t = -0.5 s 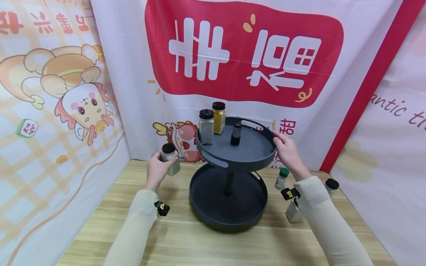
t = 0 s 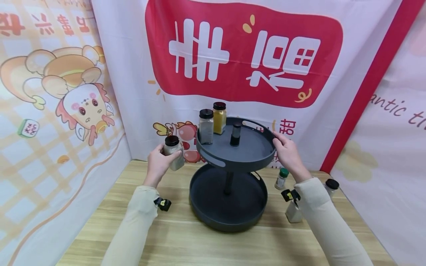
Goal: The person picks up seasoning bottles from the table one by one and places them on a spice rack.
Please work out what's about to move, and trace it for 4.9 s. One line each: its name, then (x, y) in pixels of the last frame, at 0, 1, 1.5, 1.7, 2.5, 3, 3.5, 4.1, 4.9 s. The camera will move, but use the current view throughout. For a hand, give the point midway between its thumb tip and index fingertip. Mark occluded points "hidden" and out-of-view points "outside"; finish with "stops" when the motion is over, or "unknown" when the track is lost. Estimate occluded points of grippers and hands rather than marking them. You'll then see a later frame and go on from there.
black-capped jar of white seasoning: (174, 152) (178, 137) (179, 132) (179, 129) (187, 123) (192, 122) (195, 122) (204, 122) (208, 125)
left hand: (173, 148) (178, 132) (180, 127) (181, 125) (187, 118) (192, 117) (196, 116) (204, 115) (208, 120)

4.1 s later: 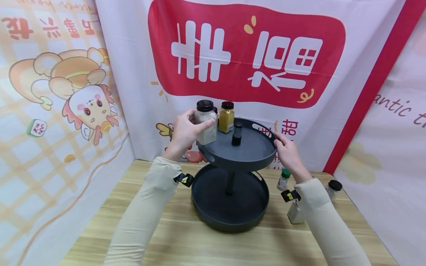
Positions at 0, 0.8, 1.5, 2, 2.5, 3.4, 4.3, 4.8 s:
black-capped jar of white seasoning: (206, 123) (210, 126) (210, 130) (210, 132) stops
left hand: (206, 115) (210, 120) (209, 127) (210, 128) (209, 129) (193, 129) (189, 164) (190, 174)
right hand: (272, 135) (272, 136) (271, 137) (271, 136) (270, 136) (272, 137) (271, 157) (277, 166)

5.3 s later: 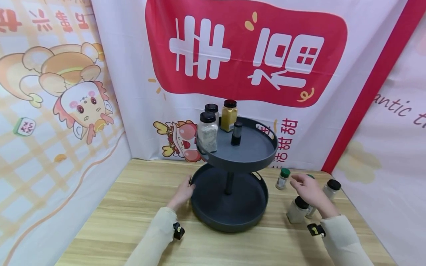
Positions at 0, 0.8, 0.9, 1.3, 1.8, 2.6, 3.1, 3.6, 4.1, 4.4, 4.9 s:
black-capped jar of beige seasoning: (297, 210) (295, 211) (295, 211) (295, 210) (295, 210) (296, 209) (295, 209) (292, 202) (284, 193) (278, 188) (268, 184)
right hand: (286, 177) (293, 190) (292, 191) (292, 196) (293, 198) (293, 209) (293, 208) (291, 201) (283, 191) (277, 182) (265, 179)

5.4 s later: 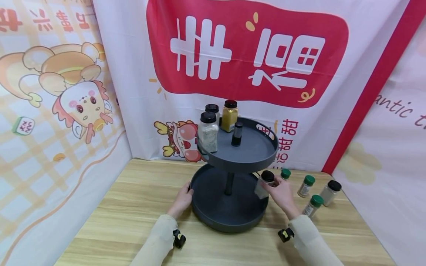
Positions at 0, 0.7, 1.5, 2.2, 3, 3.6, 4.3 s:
black-capped jar of beige seasoning: (264, 185) (261, 190) (260, 192) (260, 193) (260, 190) (260, 185) (260, 185)
right hand: (260, 180) (255, 186) (255, 189) (257, 190) (263, 189) (273, 185) (288, 178)

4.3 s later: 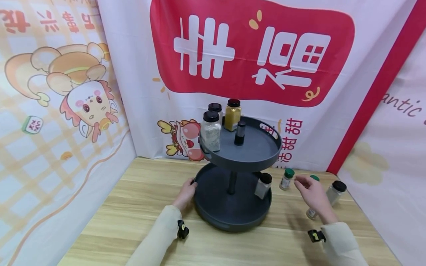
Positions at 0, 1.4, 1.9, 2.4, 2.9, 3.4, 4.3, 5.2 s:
small green-capped seasoning bottle: (312, 212) (312, 212) (316, 207) (316, 207) (316, 207) (316, 207) (309, 201) (299, 192)
right hand: (291, 178) (313, 194) (316, 200) (315, 203) (313, 203) (312, 205) (304, 199) (294, 189)

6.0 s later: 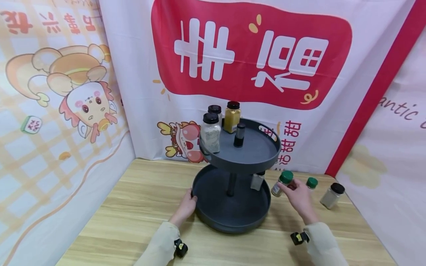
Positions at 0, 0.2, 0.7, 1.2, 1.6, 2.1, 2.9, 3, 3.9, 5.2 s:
small green-capped seasoning bottle: (282, 183) (278, 184) (270, 184) (268, 186) (267, 187) (267, 188) (266, 189) (266, 189) (265, 191) (264, 186)
left hand: (193, 192) (193, 192) (191, 190) (192, 181) (193, 182) (193, 184) (193, 185) (193, 185) (192, 187) (193, 191)
right hand: (277, 180) (273, 180) (266, 181) (263, 182) (262, 183) (262, 185) (261, 186) (261, 185) (261, 187) (280, 185)

